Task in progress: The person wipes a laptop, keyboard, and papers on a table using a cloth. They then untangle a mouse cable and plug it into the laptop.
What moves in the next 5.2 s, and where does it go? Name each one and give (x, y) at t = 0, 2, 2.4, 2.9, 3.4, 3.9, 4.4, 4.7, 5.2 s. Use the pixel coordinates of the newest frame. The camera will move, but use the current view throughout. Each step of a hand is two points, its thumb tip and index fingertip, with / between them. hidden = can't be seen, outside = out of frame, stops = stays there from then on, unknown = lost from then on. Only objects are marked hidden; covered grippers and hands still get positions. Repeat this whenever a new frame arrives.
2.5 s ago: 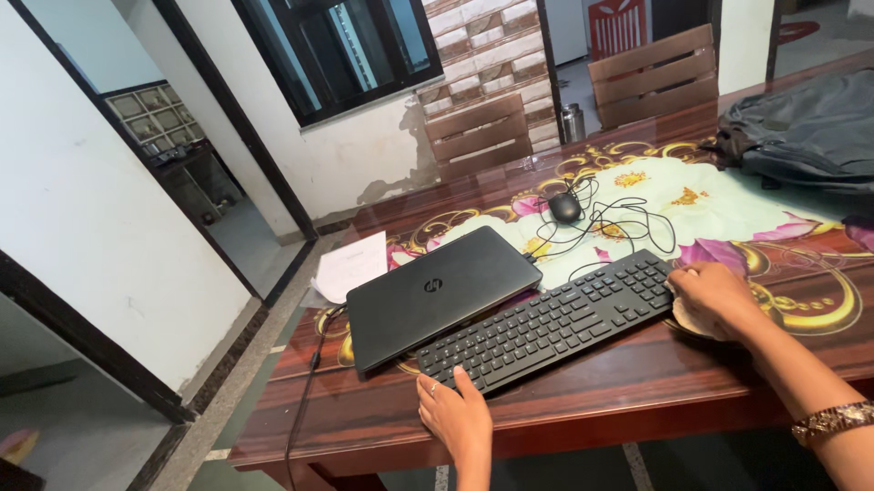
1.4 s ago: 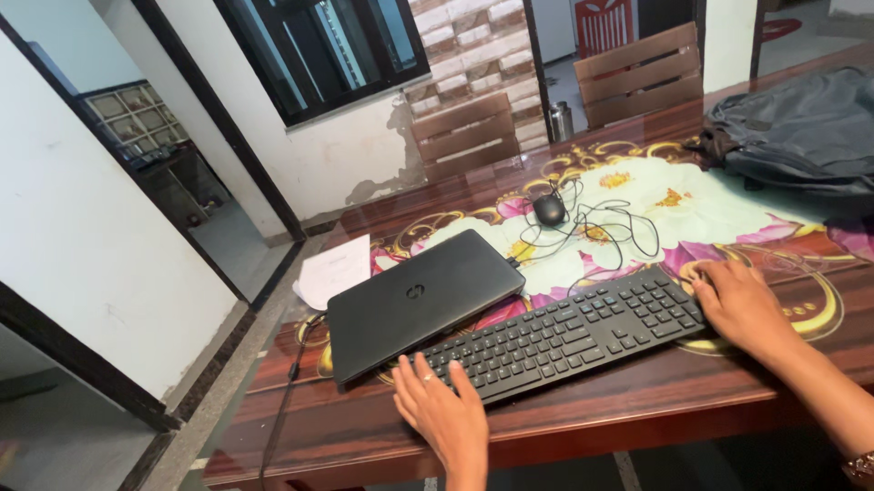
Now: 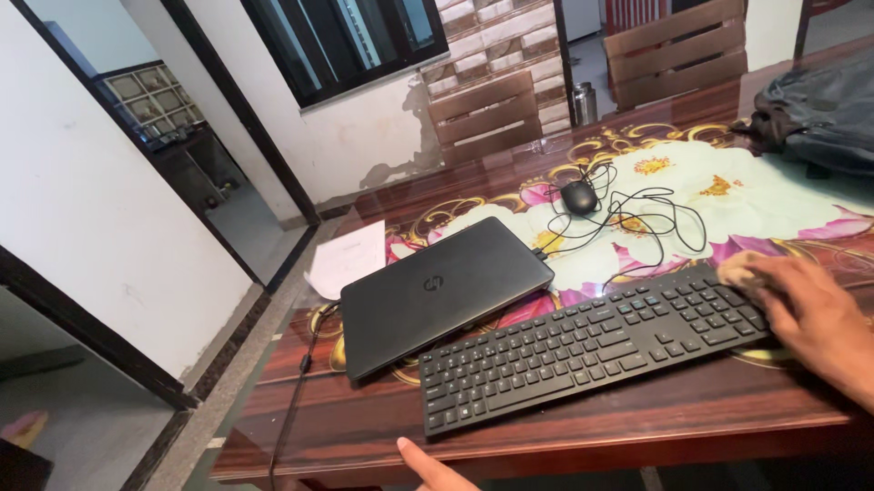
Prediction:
black HP laptop: (441, 293) (441, 293) (441, 293) (441, 293) (441, 293) (441, 293) (444, 296) (454, 294) (459, 296)
beige cloth: (742, 270) (610, 275) (482, 312) (357, 349) (408, 372) (417, 389) (437, 359) (474, 350) (504, 345)
left hand: (394, 429)/(386, 425) (361, 372)/(334, 363) (357, 367)/(345, 355) (348, 361)/(345, 350) (309, 411)/(309, 390) (328, 391)/(329, 379) (369, 355)/(363, 361) (375, 352)/(363, 351) (362, 343)/(364, 353)
right hand: (760, 297)/(754, 266) (604, 309)/(587, 280) (360, 369)/(340, 355) (375, 357)/(361, 351) (376, 421)/(354, 412) (371, 455)/(360, 437) (438, 327)/(429, 324) (476, 311)/(462, 319) (502, 305)/(493, 313)

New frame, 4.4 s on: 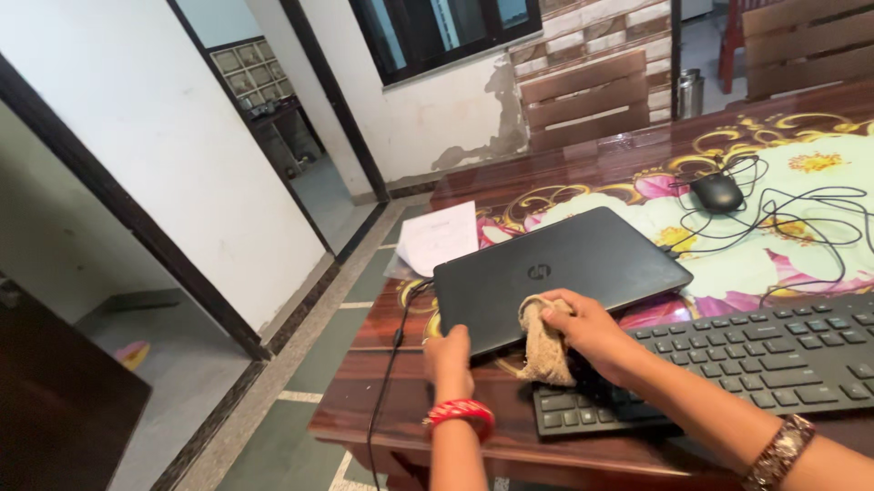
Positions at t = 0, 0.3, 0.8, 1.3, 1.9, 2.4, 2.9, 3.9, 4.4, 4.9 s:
black HP laptop: (552, 277) (560, 277) (564, 280) (561, 271) (566, 265) (570, 264) (551, 257) (541, 230) (522, 226) (513, 235)
beige cloth: (544, 341) (580, 337) (612, 336) (617, 317) (615, 320) (599, 311) (580, 291) (601, 299) (458, 364) (493, 383)
left hand: (462, 329)/(452, 334) (472, 326)/(455, 324) (456, 316)/(454, 327) (510, 344)/(466, 319) (505, 318)/(504, 319) (484, 314)/(480, 316) (503, 313)/(489, 284) (500, 249)/(475, 240) (477, 253)/(454, 236) (479, 258)/(456, 239)
right hand: (548, 308)/(536, 304) (585, 297)/(568, 304) (613, 295)/(603, 301) (617, 280)/(610, 286) (606, 273)/(602, 285) (581, 258)/(593, 272) (560, 240)/(559, 251) (596, 239)/(582, 251) (451, 389)/(445, 368) (487, 430)/(469, 409)

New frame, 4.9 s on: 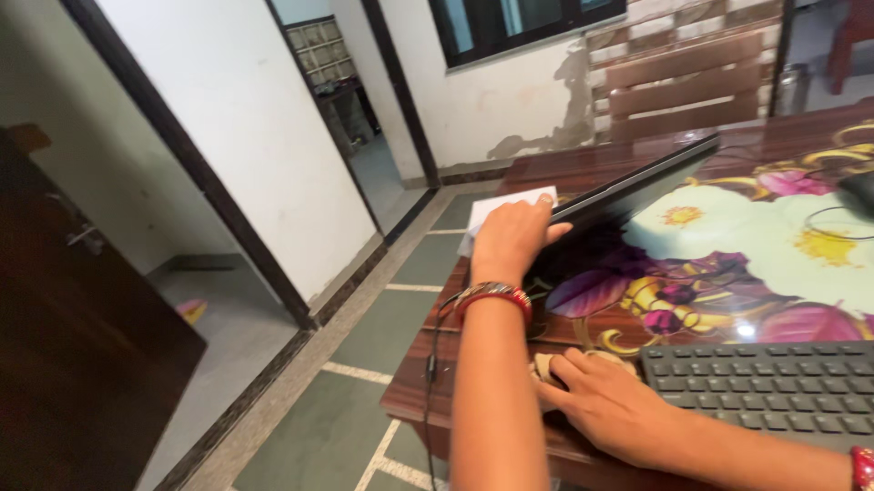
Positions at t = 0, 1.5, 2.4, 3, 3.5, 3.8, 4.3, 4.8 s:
black HP laptop: (608, 205) (612, 226) (606, 203) (614, 202) (617, 203) (616, 204) (615, 217) (610, 221)
beige cloth: (574, 366) (585, 324) (575, 276) (553, 297) (611, 243) (659, 226) (567, 314) (632, 262)
left hand: (566, 228)/(541, 205) (573, 250)/(547, 226) (566, 234)/(541, 216) (572, 235)/(546, 219) (573, 237)/(547, 222) (575, 239)/(550, 225) (579, 257)/(555, 243) (580, 269)/(555, 253)
right hand: (564, 415)/(543, 391) (535, 375)/(545, 335) (564, 324)/(579, 287) (526, 348)/(538, 319) (588, 269)/(586, 245) (637, 269)/(664, 234) (581, 370)/(582, 321) (640, 303)/(637, 275)

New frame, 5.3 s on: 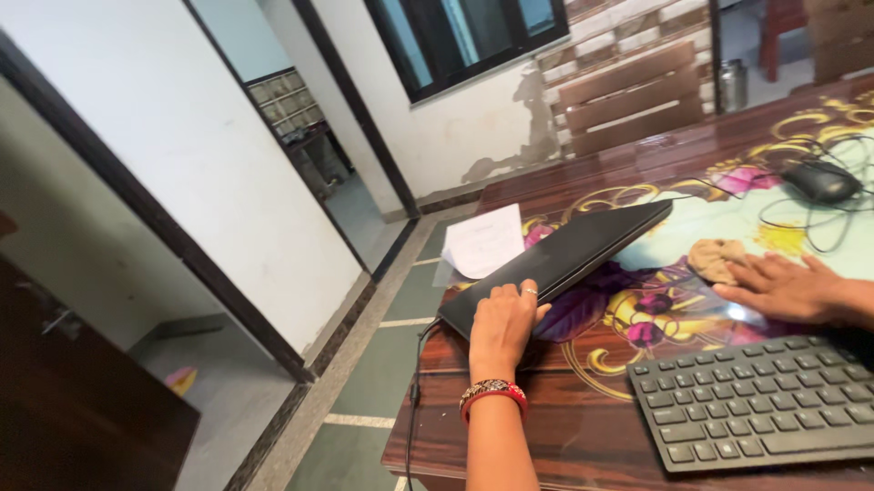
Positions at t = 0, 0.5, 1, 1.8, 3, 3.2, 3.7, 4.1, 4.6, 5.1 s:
black HP laptop: (563, 266) (555, 266) (555, 255) (543, 239) (544, 231) (545, 229) (545, 232) (545, 232) (556, 234) (538, 264)
beige cloth: (717, 261) (666, 284) (564, 312) (613, 265) (629, 237) (646, 239) (555, 298) (552, 260) (650, 221) (703, 247)
left hand: (547, 307)/(522, 295) (544, 310)/(520, 301) (544, 306)/(520, 295) (514, 267)/(491, 257) (510, 262)/(485, 256) (511, 261)/(486, 255) (512, 265)/(487, 256) (510, 268)/(484, 260) (521, 276)/(497, 264) (534, 310)/(512, 297)
right hand: (725, 299)/(726, 266) (644, 328)/(664, 295) (576, 340)/(572, 317) (587, 303)/(616, 279) (617, 267)/(632, 239) (634, 280)/(653, 245) (557, 348)/(549, 312) (536, 292)/(530, 264) (636, 251)/(651, 224) (689, 301)/(706, 256)

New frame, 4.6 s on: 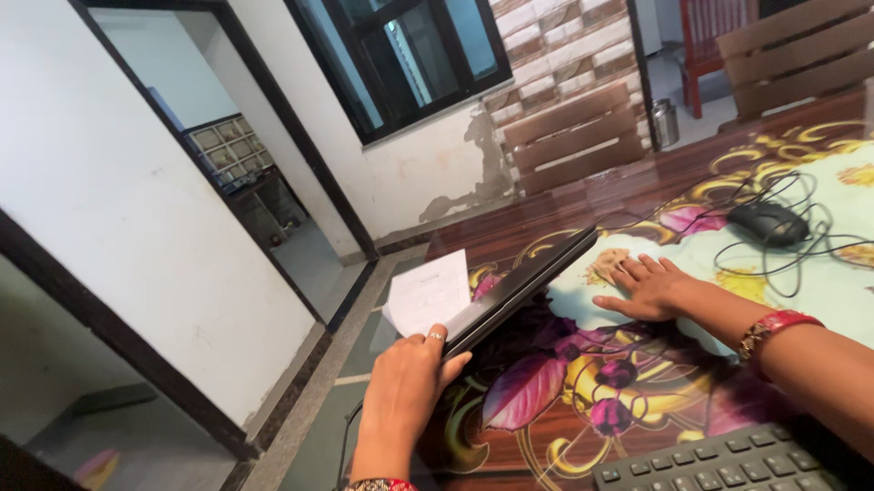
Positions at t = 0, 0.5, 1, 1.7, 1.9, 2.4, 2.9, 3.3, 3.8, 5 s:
black HP laptop: (505, 300) (487, 332) (495, 363) (481, 362) (488, 358) (492, 367) (541, 365) (574, 365) (569, 351) (562, 362)
beige cloth: (610, 266) (671, 299) (669, 309) (649, 362) (647, 369) (614, 318) (780, 372) (802, 376) (787, 377) (786, 394)
left hand: (467, 357)/(437, 342) (487, 392)/(461, 376) (506, 434)/(481, 421) (427, 420)/(377, 420) (436, 418)/(382, 420) (442, 427)/(392, 427) (464, 428)/(431, 410) (484, 435)/(463, 422) outside (479, 451)/(435, 437)
right hand: (598, 303)/(612, 268) (664, 367)/(675, 308) (687, 365)/(675, 312) (676, 397)/(658, 358) (617, 307)/(608, 319) (589, 301)/(612, 289) (680, 326)/(701, 324) (723, 335)/(737, 331) (716, 327)/(732, 322) (717, 355)/(730, 355)

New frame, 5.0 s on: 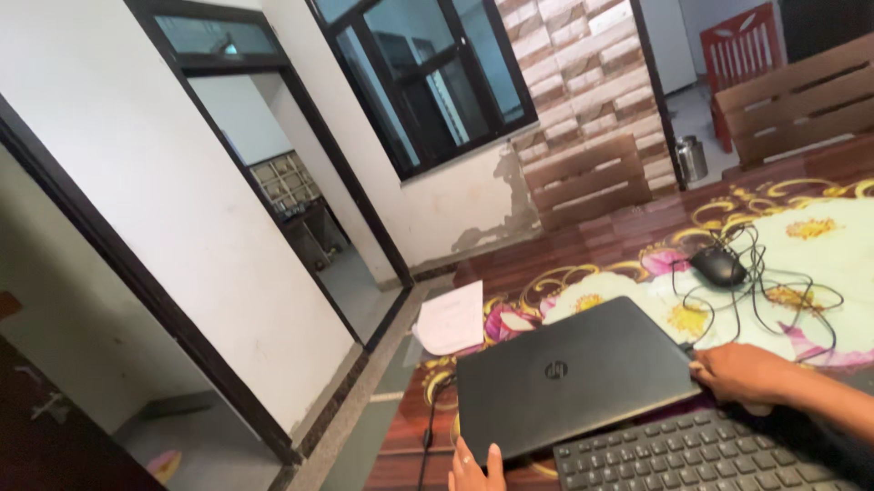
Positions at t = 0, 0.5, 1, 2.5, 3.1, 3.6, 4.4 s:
black HP laptop: (569, 378) (555, 371) (588, 376) stops
beige cloth: (751, 405) (653, 375) (590, 329) (533, 349) (472, 373) (445, 318) (452, 285)
left hand: (493, 449)/(457, 436) (493, 444)/(455, 436) (481, 369)/(450, 364) (480, 400)/(473, 378) (433, 393)/(424, 389) (423, 354)/(411, 357) (425, 354)/(409, 349)
right hand: (693, 370)/(707, 372) (622, 344)/(624, 327) (512, 351)/(506, 331) (535, 360)/(524, 339) (440, 379)/(435, 374) (450, 340)/(446, 323) (448, 315)/(445, 301)

